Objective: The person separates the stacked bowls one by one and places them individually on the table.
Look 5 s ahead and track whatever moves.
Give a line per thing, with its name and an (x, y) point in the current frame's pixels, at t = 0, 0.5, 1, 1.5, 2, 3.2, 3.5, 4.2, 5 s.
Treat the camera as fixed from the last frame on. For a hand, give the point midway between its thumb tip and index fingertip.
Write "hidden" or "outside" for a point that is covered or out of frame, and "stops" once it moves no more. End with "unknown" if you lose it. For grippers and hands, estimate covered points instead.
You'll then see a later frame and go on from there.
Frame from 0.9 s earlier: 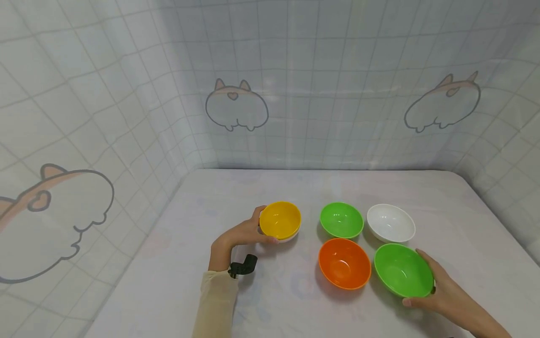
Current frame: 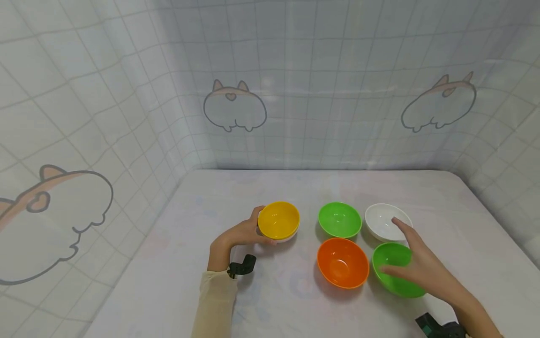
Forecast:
yellow plastic bowl: (278, 221) (278, 221) (278, 221) (278, 221) (278, 221) (278, 219) (278, 220) (280, 210) (312, 193)
right hand: (380, 243) (341, 237) (312, 229) (294, 221) (280, 217) (272, 219) (272, 218) (278, 212) (309, 196)

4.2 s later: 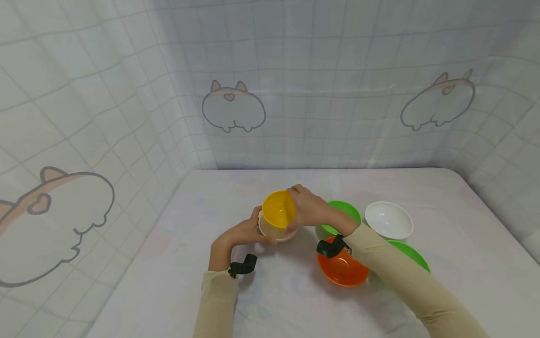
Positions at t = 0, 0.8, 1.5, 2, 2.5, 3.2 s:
yellow plastic bowl: (280, 209) (312, 192) (344, 185) (353, 188) stops
right hand: (278, 212) (309, 195) (336, 190) (347, 193) stops

